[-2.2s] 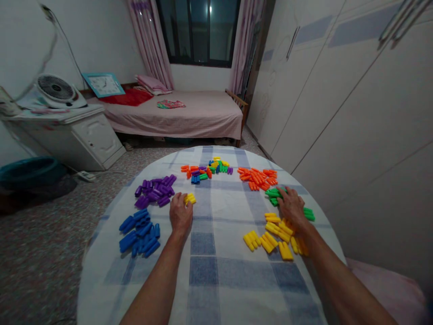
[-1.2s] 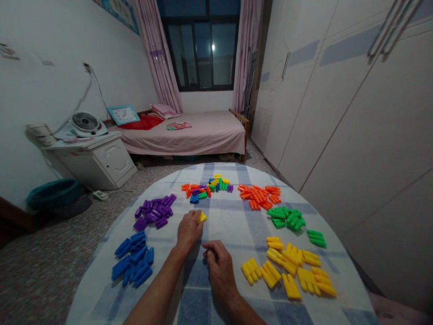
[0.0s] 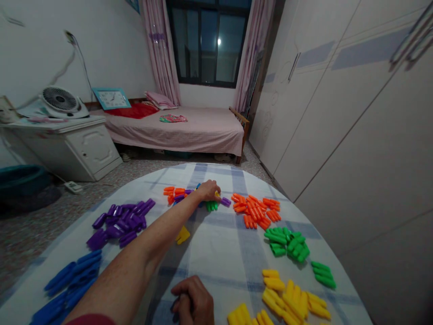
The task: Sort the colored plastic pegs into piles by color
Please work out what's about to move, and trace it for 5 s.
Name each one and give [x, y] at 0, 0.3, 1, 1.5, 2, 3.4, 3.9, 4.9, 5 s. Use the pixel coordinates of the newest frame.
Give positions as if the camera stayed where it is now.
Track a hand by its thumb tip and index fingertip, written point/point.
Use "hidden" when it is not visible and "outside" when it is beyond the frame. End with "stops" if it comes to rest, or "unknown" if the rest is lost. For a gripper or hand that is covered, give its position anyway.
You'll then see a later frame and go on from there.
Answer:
yellow peg block: [183, 236] [183, 236] [183, 236] [183, 236] [183, 236] [183, 236] [174, 246] hidden hidden
yellow peg block: hidden hidden hidden [182, 220] [172, 227] [161, 260] [158, 263] hidden hidden
yellow peg blocks: [217, 195] [209, 203] stops
left hand: [220, 199]/[219, 195] [214, 196]/[215, 195] [207, 200]/[213, 198] [184, 222]/[192, 213] [186, 238]/[182, 227] [143, 239]/[149, 232] [146, 238]/[151, 230] [153, 241]/[158, 233] [153, 241]/[159, 233]
right hand: [183, 299]/[171, 298] [183, 299]/[170, 299] [182, 299]/[170, 301] [181, 298]/[169, 300] [182, 297]/[171, 297] [183, 297]/[180, 268] [154, 271]/[163, 250] [204, 225]/[210, 205] [200, 217]/[210, 198]

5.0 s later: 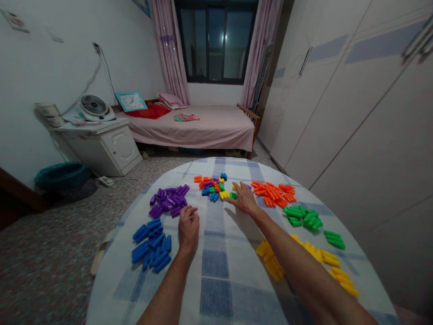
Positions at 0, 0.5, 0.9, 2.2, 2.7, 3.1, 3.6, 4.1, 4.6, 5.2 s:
yellow peg blocks: [227, 192] [224, 195] [218, 214] hidden hidden hidden hidden hidden hidden hidden
blue peg block: [223, 176] [223, 176] [223, 176] [223, 176] [223, 176] [223, 176] [227, 178] [235, 193] stops
bunch of blue peg blocks: [210, 195] [210, 195] [210, 195] [210, 195] [210, 195] [210, 195] [210, 195] [210, 195] [210, 204] [211, 205]
bunch of orange peg blocks: [202, 181] [202, 181] [202, 181] [202, 181] [202, 181] [202, 181] [202, 181] [210, 180] [214, 187] hidden
left hand: [195, 214]/[198, 209] [196, 215]/[199, 210] [196, 214]/[199, 210] [197, 215]/[199, 211] [200, 212]/[204, 207] [215, 187]/[216, 185] [225, 181]/[227, 177] [210, 179]/[211, 175] [210, 188]/[209, 184] [229, 185]/[228, 185]
right hand: [228, 198]/[234, 184] [222, 200]/[222, 193] [222, 218]/[215, 210] [223, 246]/[218, 242] [222, 241]/[215, 241] stops

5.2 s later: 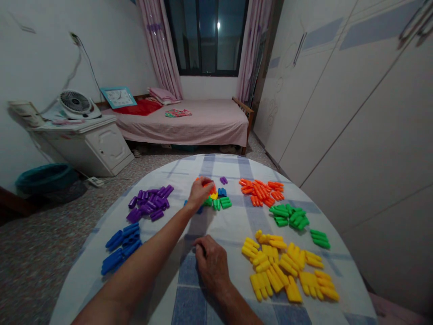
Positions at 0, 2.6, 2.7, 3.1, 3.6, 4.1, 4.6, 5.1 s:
pair of green peg blocks: [222, 203] [222, 203] [222, 203] [218, 204] [217, 220] [271, 213] [296, 227] hidden
left hand: [212, 186]/[213, 185] [187, 216]/[190, 210] stops

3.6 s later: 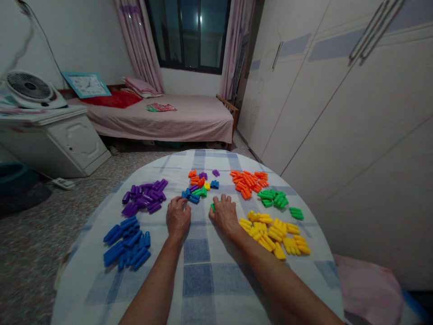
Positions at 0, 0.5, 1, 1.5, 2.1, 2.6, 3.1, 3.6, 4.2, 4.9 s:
pair of green peg blocks: [214, 207] [260, 195] [279, 206] hidden hidden hidden hidden hidden hidden hidden
blue peg block: [214, 184] [214, 184] [214, 184] [214, 184] [213, 184] [216, 190] [215, 204] [209, 216] stops
left hand: [186, 205]/[187, 199] [186, 205]/[188, 200] [186, 205]/[188, 200] [186, 205]/[188, 200] [186, 205]/[187, 198] [186, 205]/[187, 199] [186, 205]/[185, 193] [189, 207]/[192, 196] [188, 203]/[191, 196] [199, 212]/[199, 209]
right hand: [213, 208]/[215, 202] [255, 197]/[259, 192] [277, 208]/[278, 201] [260, 196]/[261, 188] [214, 191]/[212, 181] [217, 193]/[216, 190] [216, 207]/[214, 202] [214, 225]/[214, 208] [220, 222]/[213, 213] [222, 220]/[216, 211]

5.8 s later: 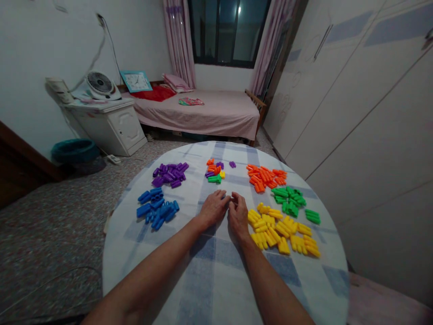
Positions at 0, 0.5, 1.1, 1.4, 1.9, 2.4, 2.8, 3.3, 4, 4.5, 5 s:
green peg block: [215, 180] [215, 180] [215, 180] [215, 180] [212, 179] [215, 183] [239, 181] [252, 188] [271, 200] stops
purple peg block: [210, 174] [210, 174] [210, 174] [210, 174] [210, 174] [210, 174] [210, 174] [210, 174] [209, 177] [210, 186] [209, 187]
left hand: [226, 205]/[230, 201] [179, 198]/[178, 197] [212, 193]/[215, 190] [208, 192]/[212, 188] [207, 190]/[210, 187] [207, 190]/[211, 187] [208, 190]/[211, 187] [207, 190]/[211, 188] [208, 190]/[211, 187] [208, 191]/[210, 182] [211, 195]/[214, 186]
right hand: [233, 203]/[232, 194] [231, 203]/[229, 195] [230, 205]/[227, 198] [219, 202]/[219, 189] [211, 181]/[214, 177] [219, 186]/[217, 180] [242, 186]/[241, 182] [264, 194]/[262, 189] [211, 179]/[210, 176] [221, 179]/[217, 175] [225, 169]/[223, 163]

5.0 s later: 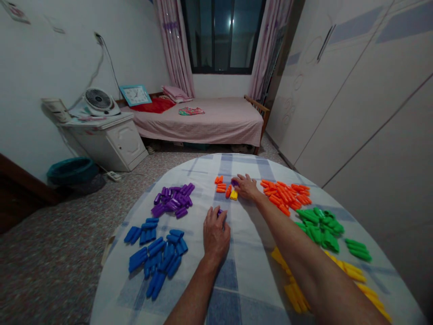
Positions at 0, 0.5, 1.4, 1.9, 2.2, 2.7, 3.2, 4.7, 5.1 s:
purple peg block: [220, 213] [217, 213] [219, 215] [216, 215] [209, 215] [200, 213] stops
purple peg block: [235, 181] [241, 200] [251, 217] [229, 212] [217, 209] [197, 204] stops
yellow peg block: [234, 195] [234, 195] [234, 195] [234, 195] [234, 195] [240, 202] [245, 225] hidden hidden
bunch of orange peg blocks: [223, 186] [223, 186] [223, 186] [223, 186] [223, 186] [223, 186] [223, 186] [218, 181] [232, 185]
left hand: [223, 224]/[226, 211] [222, 223]/[225, 211] [250, 214]/[249, 201] [243, 227]/[244, 221] [212, 211]/[214, 208] [234, 210]/[238, 208] [223, 219]/[228, 216] [219, 220]/[225, 220] [219, 220]/[224, 220]
right hand: [236, 187]/[232, 180] [244, 204]/[242, 198] [267, 233]/[257, 228] [263, 231]/[255, 227] [257, 232]/[250, 228] [234, 254]/[226, 250] [236, 238]/[232, 220] [214, 190]/[212, 182] [230, 188]/[231, 187]

